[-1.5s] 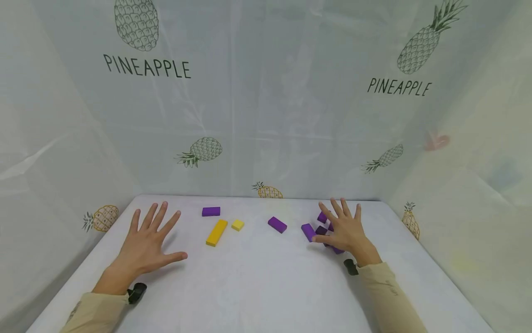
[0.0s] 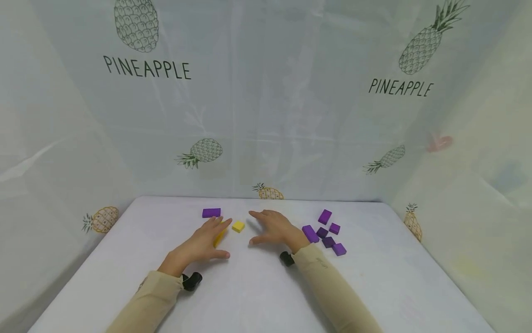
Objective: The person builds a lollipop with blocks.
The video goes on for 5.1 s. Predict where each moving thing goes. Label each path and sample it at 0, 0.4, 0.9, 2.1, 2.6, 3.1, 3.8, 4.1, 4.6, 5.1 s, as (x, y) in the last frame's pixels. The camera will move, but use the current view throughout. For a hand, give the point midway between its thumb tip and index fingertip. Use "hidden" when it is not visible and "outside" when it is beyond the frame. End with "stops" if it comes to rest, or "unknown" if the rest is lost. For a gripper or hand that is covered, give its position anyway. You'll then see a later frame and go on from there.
long yellow block: (219, 237) (219, 237) (217, 234) (224, 247) (235, 259) (245, 269) (251, 276) (253, 278) stops
small yellow square block: (238, 227) (238, 227) (237, 226) (248, 233) (251, 236) (251, 239) (254, 248) (254, 252) stops
left hand: (230, 240) (227, 240) (221, 241) (226, 258) (237, 270) (246, 281) (252, 290) (254, 292) stops
right hand: (250, 230) (243, 230) (235, 231) (248, 236) (251, 239) (251, 242) (254, 251) (254, 256) stops

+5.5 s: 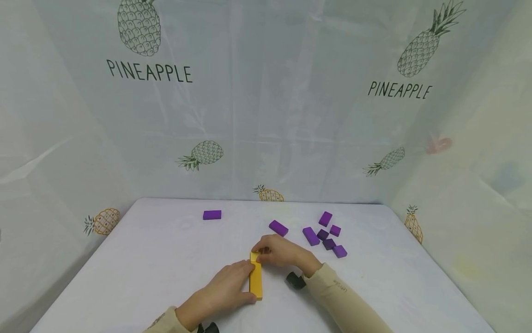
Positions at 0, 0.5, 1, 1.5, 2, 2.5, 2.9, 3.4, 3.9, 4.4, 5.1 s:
purple rectangular block: (278, 228) (278, 228) (278, 228) (278, 228) (278, 228) (276, 228) (264, 236) (255, 244) (256, 248) stops
right hand: (254, 260) (255, 261) (263, 250) (273, 234) (277, 231) (275, 233) (263, 240) (255, 246) (255, 251) stops

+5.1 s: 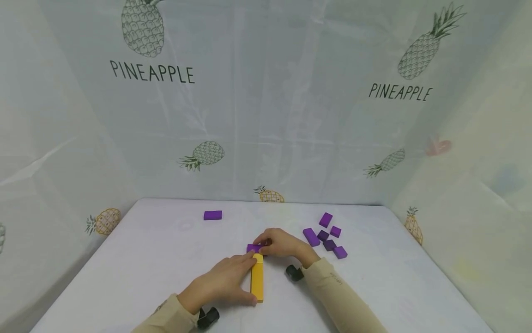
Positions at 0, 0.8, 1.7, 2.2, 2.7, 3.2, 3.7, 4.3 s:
small purple square block: (340, 253) (340, 253) (340, 253) (340, 253) (341, 252) (333, 252) (316, 254) (285, 250)
dark purple square block: (329, 245) (329, 245) (329, 245) (329, 245) (329, 245) (323, 245) (310, 243) hidden
right hand: (256, 253) (266, 251) (324, 247) (339, 251) (342, 256) (334, 258) (317, 260) (285, 253)

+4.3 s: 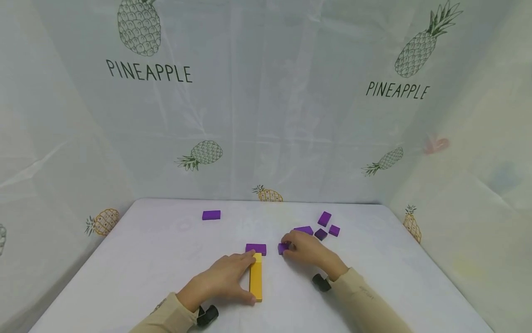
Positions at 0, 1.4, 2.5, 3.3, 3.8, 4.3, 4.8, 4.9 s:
small purple square block: (283, 249) (251, 239) stops
dark purple square block: hidden (304, 239) hidden (303, 240) (289, 242) (269, 238) (261, 237) (260, 237)
right hand: (284, 252) (250, 241) (285, 235) (308, 245) (293, 246) (271, 242) (262, 240) (261, 240)

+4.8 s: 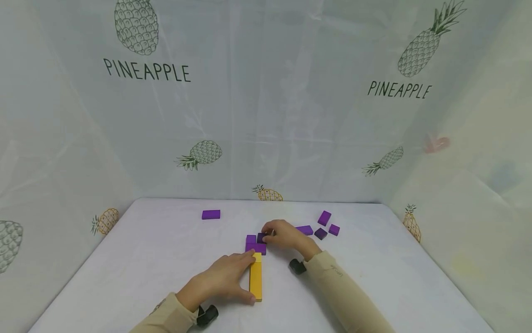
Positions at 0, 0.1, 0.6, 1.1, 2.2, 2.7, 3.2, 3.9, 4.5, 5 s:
purple rectangular block: (304, 230) (304, 230) (304, 230) (304, 230) (303, 232) (299, 237) (294, 240) (282, 238) (272, 238) (271, 239)
right hand: (263, 240) (262, 240) (261, 242) (269, 238) (303, 236) (299, 242) (298, 245) (284, 242) (274, 242) (272, 242)

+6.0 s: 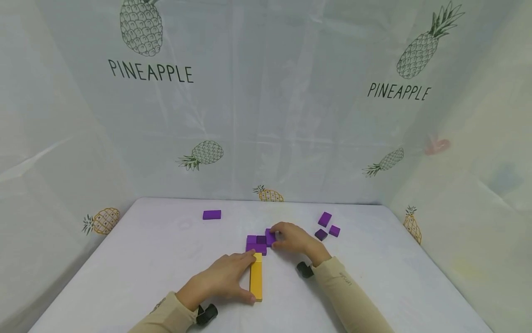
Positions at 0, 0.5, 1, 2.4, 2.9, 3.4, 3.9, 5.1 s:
purple rectangular block: (212, 215) (212, 215) (212, 215) (213, 214) (214, 221) (213, 223) (220, 233) (238, 236)
left hand: (258, 283) (257, 282) (248, 263) (215, 228) (216, 234) (214, 230) (217, 240) (239, 244)

